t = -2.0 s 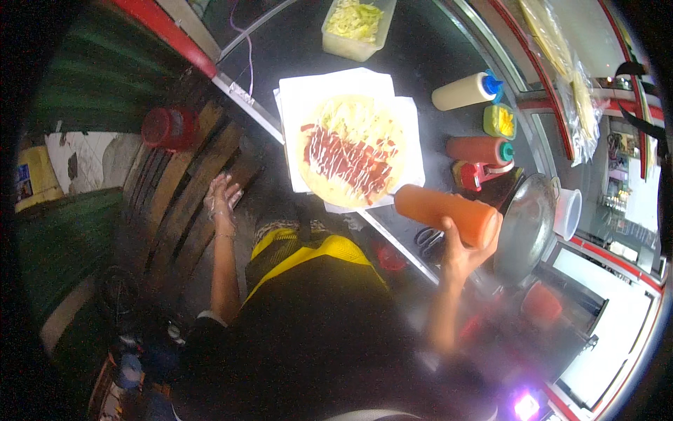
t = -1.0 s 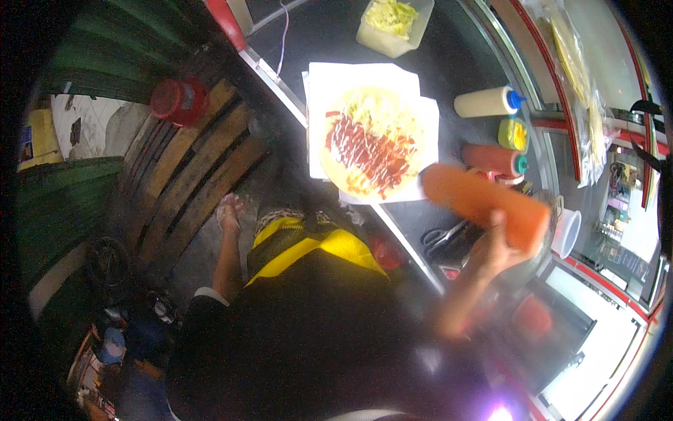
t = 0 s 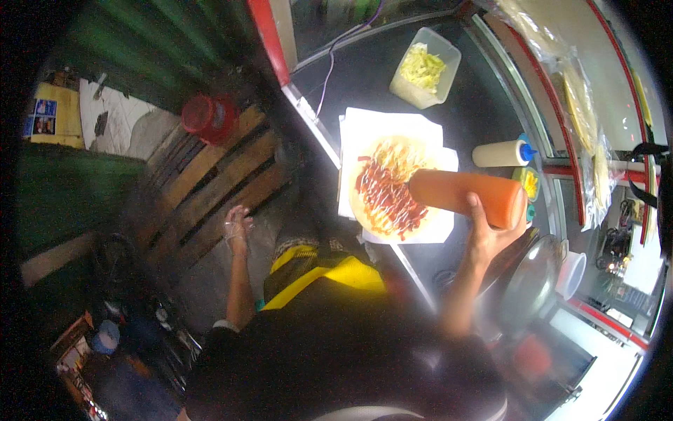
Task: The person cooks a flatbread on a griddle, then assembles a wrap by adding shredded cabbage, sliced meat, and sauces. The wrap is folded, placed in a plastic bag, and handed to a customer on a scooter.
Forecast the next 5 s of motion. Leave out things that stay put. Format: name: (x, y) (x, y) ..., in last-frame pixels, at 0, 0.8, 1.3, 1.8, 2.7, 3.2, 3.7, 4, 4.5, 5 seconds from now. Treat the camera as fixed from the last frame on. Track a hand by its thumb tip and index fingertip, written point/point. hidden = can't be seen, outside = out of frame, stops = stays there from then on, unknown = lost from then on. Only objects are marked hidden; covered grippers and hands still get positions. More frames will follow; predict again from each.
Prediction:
orange sauce squeeze bottle with blue cap: (466, 195) (484, 100) (491, 121) stops
flatbread wrap with meat and cabbage: (394, 186) (394, 186) (394, 186) (396, 188) (407, 182) (410, 182) (397, 197) (393, 199) (406, 190) (397, 194)
white wrapping paper with red print: (400, 187) (400, 187) (400, 187) (399, 188) (404, 187) (407, 191) (399, 200) (396, 200) (403, 205) (403, 205)
left hand: (243, 208)/(246, 208) (494, 113)/(487, 83) (381, 130)/(370, 132) (359, 150)/(355, 154) (362, 163)/(352, 158) (377, 176)/(370, 157) (383, 186)/(372, 163) (372, 188)/(376, 173) (380, 193)/(393, 179) (387, 209)/(403, 184)
right hand: (466, 196)/(501, 188) (443, 290)/(468, 286) (435, 247)/(445, 240) (435, 241)/(443, 235) (453, 185)/(459, 177) (431, 140)/(427, 140) (414, 176)/(413, 172) (418, 168)/(417, 167) (417, 203)/(427, 193) (434, 163)/(435, 161)

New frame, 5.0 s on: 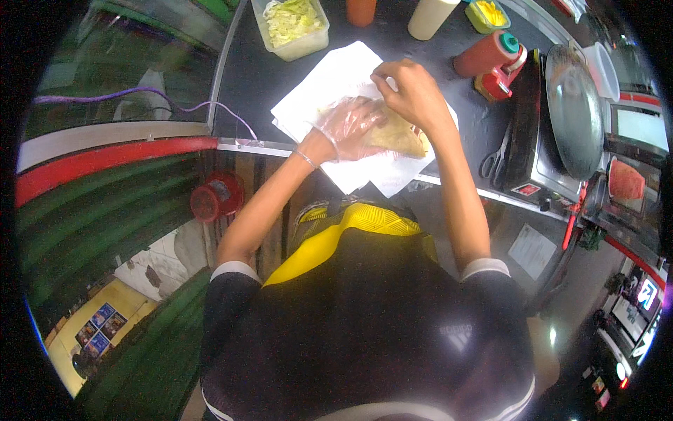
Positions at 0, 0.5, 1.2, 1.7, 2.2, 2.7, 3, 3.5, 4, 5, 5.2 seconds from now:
flatbread wrap with meat and cabbage: (381, 131) (376, 152) (374, 156) (373, 156) (373, 156) (364, 141) (361, 118) (357, 128) (360, 133) (373, 100) (383, 110)
white wrapping paper with red print: (384, 144) (396, 133) (395, 137) (393, 137) (394, 137) (379, 135) (377, 117) (378, 114) (379, 120) (373, 100) (382, 110)
left hand: (384, 151)/(379, 117) (371, 173)/(372, 147) (346, 166)/(352, 153) (342, 178)/(355, 154) (342, 175)/(358, 155) (346, 149)/(350, 136) (349, 129)/(344, 124) (343, 129)/(338, 121) (342, 142)/(342, 124) (335, 72)/(322, 69) (311, 119)/(315, 122)
right hand: (379, 79)/(380, 75) (375, 186)/(371, 176) (372, 189)/(366, 180) (363, 183)/(368, 180) (391, 189)/(389, 178) (386, 141)/(386, 128) (381, 118)/(382, 103) (383, 153)/(369, 131) (379, 141)/(365, 119) (343, 125)/(326, 105) (346, 129)/(327, 109)

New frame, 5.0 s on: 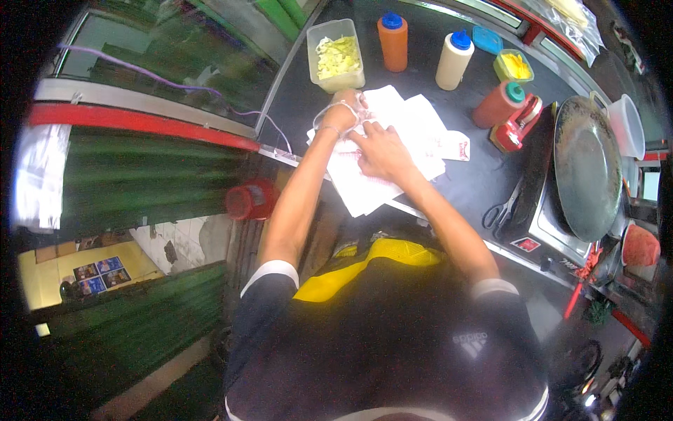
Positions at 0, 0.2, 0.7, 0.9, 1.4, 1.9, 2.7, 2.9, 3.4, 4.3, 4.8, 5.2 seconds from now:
flatbread wrap with meat and cabbage: (394, 139) (399, 149) (401, 164) (403, 164) (396, 150) (396, 135) (391, 143) (385, 128) (415, 147) (406, 142) (408, 138) (411, 137)
white wrapping paper with red print: (394, 139) (399, 149) (401, 164) (403, 164) (396, 150) (396, 135) (391, 143) (385, 128) (415, 147) (406, 142) (408, 138) (411, 137)
left hand: (370, 110)/(359, 105) (340, 146)/(344, 151) (352, 165)/(346, 151) (357, 174)/(360, 152) (347, 149)/(344, 158) (349, 129)/(345, 126) (353, 160)/(349, 154) (354, 140)/(349, 132) (393, 163)/(388, 140) (391, 153)/(391, 135) (378, 151)/(382, 131) (380, 149)/(384, 133)
right hand: (366, 157)/(355, 137) (367, 161)/(355, 141) (374, 181)/(364, 158) (372, 177)/(364, 152) (369, 158)/(365, 148) (360, 164)/(353, 148) (394, 151)/(384, 139) (384, 130)/(377, 118) (404, 169)/(396, 152) (435, 155)/(433, 139) (518, 135)/(511, 132) (498, 151)/(497, 149)

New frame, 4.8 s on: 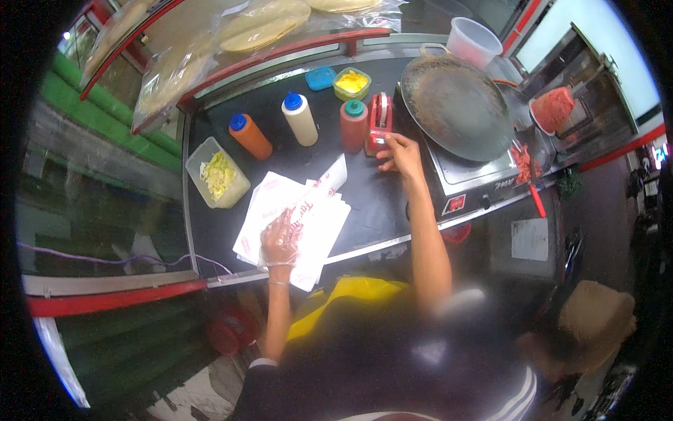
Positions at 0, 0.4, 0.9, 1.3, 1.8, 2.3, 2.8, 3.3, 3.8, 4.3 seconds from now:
flatbread wrap with meat and cabbage: (311, 202) (311, 199) (301, 203) (302, 205) (294, 193) (276, 202) (250, 201) (282, 212) stops
white wrapping paper with red print: (311, 202) (311, 199) (301, 203) (302, 205) (294, 193) (276, 202) (250, 201) (282, 212) stops
left hand: (296, 228)/(288, 211) (296, 226)/(290, 212) (301, 227)/(300, 219) (301, 225)/(290, 212) (315, 229)/(304, 216) (300, 212)/(286, 200) (239, 180)/(233, 175) (296, 238)/(296, 238) (297, 243)/(297, 244) (298, 238)/(301, 242)
right hand: (387, 134)/(382, 135) (383, 158)/(381, 156) (301, 206)/(311, 208) (313, 210)/(330, 207) (293, 233)/(286, 200) (267, 213)/(264, 198) (245, 179)/(250, 169) (309, 229)/(315, 233) (390, 155)/(387, 151) (389, 142)/(382, 144)

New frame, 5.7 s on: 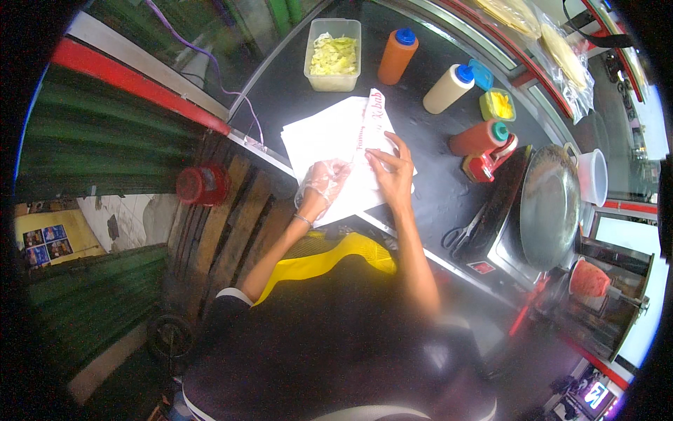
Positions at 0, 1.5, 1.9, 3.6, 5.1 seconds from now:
flatbread wrap with meat and cabbage: (365, 139) (369, 125) stops
white wrapping paper with red print: (365, 139) (369, 125) stops
left hand: (349, 168)/(347, 171) (297, 213)/(308, 199) (210, 211)/(223, 193) unknown
right hand: (370, 159)/(369, 150) (340, 172)/(339, 184) (455, 19)/(439, 22) (466, 113)/(468, 86) (421, 102)/(406, 71)

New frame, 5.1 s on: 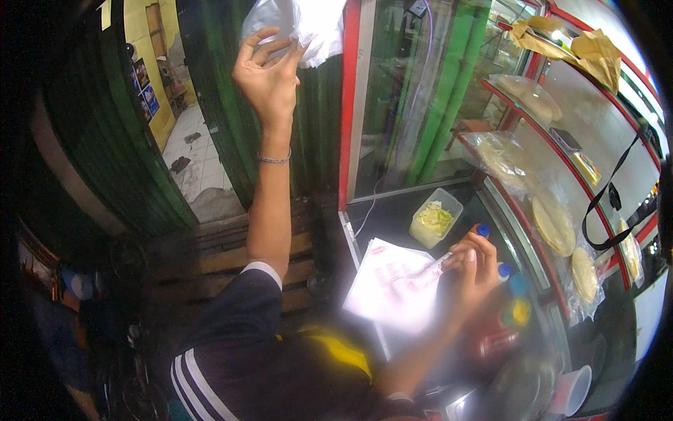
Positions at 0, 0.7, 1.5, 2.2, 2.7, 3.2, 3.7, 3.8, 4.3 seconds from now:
flatbread wrap with meat and cabbage: (426, 276) (426, 276) (426, 276) (426, 276) (434, 285) (452, 296) (435, 295) (437, 289) (420, 290)
white wrapping paper with red print: (426, 276) (426, 276) (426, 276) (426, 276) (434, 285) (452, 296) (435, 295) (437, 289) (420, 290)
clear plastic bag: (289, 29) (363, 152) (419, 245) (415, 252) (414, 254) (414, 272) (419, 283) (418, 281) (412, 284)
left hand: (299, 37)/(285, 36) (376, 212)/(370, 212) (396, 253)/(396, 246) (398, 239)/(415, 230) (397, 246)/(403, 236) (400, 249)/(411, 237) (398, 281)/(415, 284) (404, 279)/(416, 280) (394, 290)/(402, 274)
right hand: (469, 249)/(471, 233) (451, 238)/(444, 230) (400, 272)/(413, 272) (434, 276)/(440, 278) (433, 279)/(458, 274) (450, 290)/(464, 286) (439, 280)/(446, 269) (446, 279)/(453, 274) (413, 290)/(418, 286)

